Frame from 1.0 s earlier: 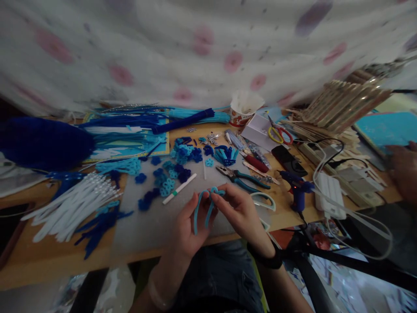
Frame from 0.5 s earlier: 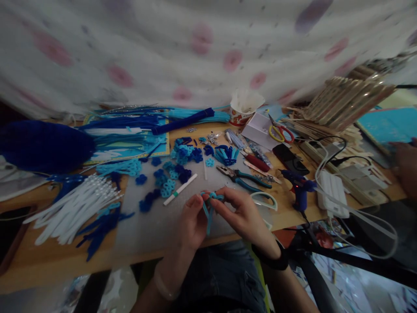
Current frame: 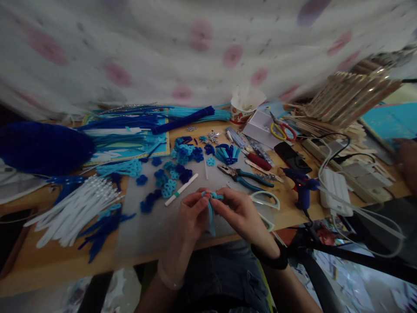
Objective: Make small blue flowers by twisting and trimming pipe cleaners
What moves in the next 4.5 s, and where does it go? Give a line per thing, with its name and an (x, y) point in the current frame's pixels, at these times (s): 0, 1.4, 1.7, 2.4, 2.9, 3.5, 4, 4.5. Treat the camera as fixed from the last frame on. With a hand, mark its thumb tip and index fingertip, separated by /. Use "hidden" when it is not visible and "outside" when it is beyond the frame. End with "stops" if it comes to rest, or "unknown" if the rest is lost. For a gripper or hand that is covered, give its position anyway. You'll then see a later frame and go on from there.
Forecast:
light blue pipe cleaner flower: (212, 198) (216, 199) (213, 197) (215, 197) (214, 198) (219, 195) (225, 192) (228, 190)
left hand: (209, 197)/(204, 197) (212, 205)/(214, 205) (209, 205)/(212, 199) (210, 204)/(213, 206) (209, 206)/(212, 204) (212, 203)/(212, 201) (221, 194)/(215, 211) (221, 194)/(224, 200)
right hand: (209, 199)/(208, 206) (217, 204)/(212, 211) (215, 200)/(214, 212) (217, 201)/(219, 214) (216, 202)/(220, 216) (220, 199)/(220, 210) (224, 200)/(224, 205) (225, 198)/(225, 205)

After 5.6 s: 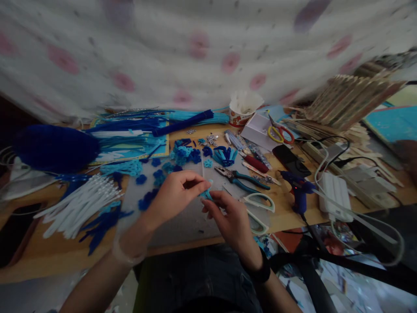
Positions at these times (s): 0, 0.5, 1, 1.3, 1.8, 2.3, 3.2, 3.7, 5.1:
left hand: (210, 183)/(208, 191) (212, 184)/(209, 197) (211, 192)/(204, 201) (209, 192)/(204, 201) (214, 194)/(206, 202) (217, 196)/(209, 201) (210, 186)/(211, 195) (206, 192)/(202, 189) (208, 202)/(209, 206)
right hand: (203, 199)/(202, 199) (211, 200)/(202, 197) (211, 199)/(206, 205) (210, 200)/(207, 215) (207, 203)/(206, 219) (209, 204)/(207, 215) (212, 200)/(209, 213) (210, 200)/(207, 208) (211, 209)/(208, 220)

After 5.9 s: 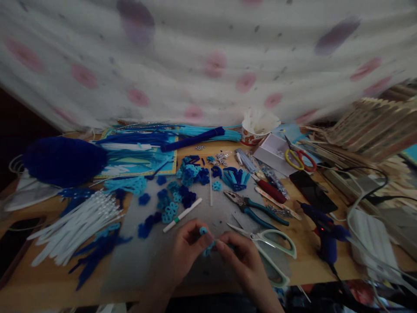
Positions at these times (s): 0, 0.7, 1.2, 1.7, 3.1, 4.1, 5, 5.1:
light blue pipe cleaner flower: (207, 238) (213, 230) (210, 238) (208, 238) (210, 238) (213, 240) (216, 233) (215, 235)
left hand: (215, 233)/(207, 241) (214, 229)/(211, 224) (207, 226)/(210, 226) (211, 233)/(209, 232) (212, 236)/(207, 234) (214, 243)/(216, 248) (217, 235)/(216, 237) (216, 236)/(216, 238)
right hand: (216, 239)/(214, 252) (218, 240)/(212, 256) (217, 249)/(213, 265) (215, 251)/(206, 245) (217, 247)/(217, 241) (216, 250)/(214, 266) (223, 244)/(212, 246) (222, 246)/(211, 249)

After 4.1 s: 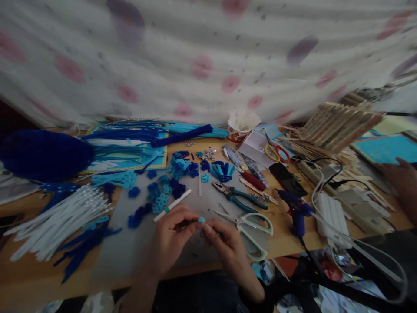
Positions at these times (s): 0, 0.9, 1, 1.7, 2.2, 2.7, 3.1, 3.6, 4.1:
light blue pipe cleaner flower: (201, 221) (204, 216) (203, 218) (205, 217) (204, 216) (207, 223) (209, 228) (214, 226) (206, 222)
left hand: (202, 222)/(204, 227) (205, 217)/(204, 219) (204, 218)/(204, 220) (201, 207)/(201, 208) (207, 216)/(195, 206) (214, 227)/(200, 211) (215, 228)/(215, 239) (210, 228)/(212, 241) (206, 223)/(208, 232)
right hand: (204, 228)/(202, 243) (210, 226)/(200, 227) (209, 227)/(199, 231) (204, 225)/(202, 243) (205, 228)/(200, 233) (211, 218)/(213, 227) (209, 219)/(209, 225) (223, 207)/(213, 219) (209, 225)/(209, 228)

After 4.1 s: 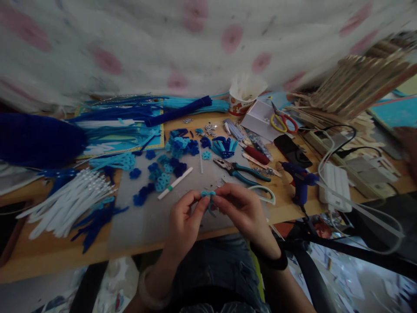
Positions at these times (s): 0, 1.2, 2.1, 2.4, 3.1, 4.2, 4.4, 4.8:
light blue pipe cleaner flower: (209, 196) (210, 214) (205, 189) (205, 189) (206, 203) (211, 198) (210, 198) (212, 185)
left hand: (209, 197)/(211, 205) (212, 206)/(213, 210) (203, 190)/(209, 200) (209, 192)/(206, 205) (204, 204)/(201, 221) (207, 199)/(206, 215) (202, 197)/(205, 204) (206, 193)/(198, 197)
right hand: (211, 198)/(212, 201) (206, 194)/(211, 201) (210, 187)/(209, 196) (209, 186)/(210, 196) (202, 201)/(202, 207) (213, 195)/(206, 198) (213, 194)/(206, 197) (210, 184)/(212, 183)

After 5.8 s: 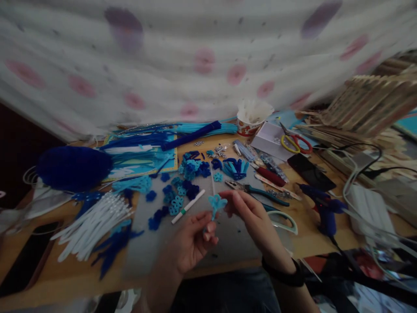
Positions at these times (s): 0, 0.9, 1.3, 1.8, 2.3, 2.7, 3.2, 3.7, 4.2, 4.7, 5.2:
light blue pipe cleaner flower: (217, 203) (220, 211) (223, 218) (221, 221) (216, 217) (203, 220) (206, 232) (222, 240) (219, 203) (207, 143) (214, 136)
left hand: (217, 214)/(216, 216) (211, 209)/(208, 208) (216, 218)/(213, 225) (218, 223)/(214, 225) (210, 217)/(205, 220) (213, 220)/(212, 221) (209, 231)/(208, 225) (215, 238)/(223, 241) (215, 202)/(234, 221) (216, 139)/(210, 143) (218, 143)/(217, 135)
right hand: (231, 191)/(219, 197) (214, 222)/(213, 221) (220, 221)/(219, 231) (224, 236)/(218, 225) (215, 251)/(215, 226) (210, 235)/(207, 232) (226, 231)/(219, 233) (216, 228)/(221, 251) (230, 215)/(232, 213) (236, 152)/(231, 163) (250, 132)/(244, 148)

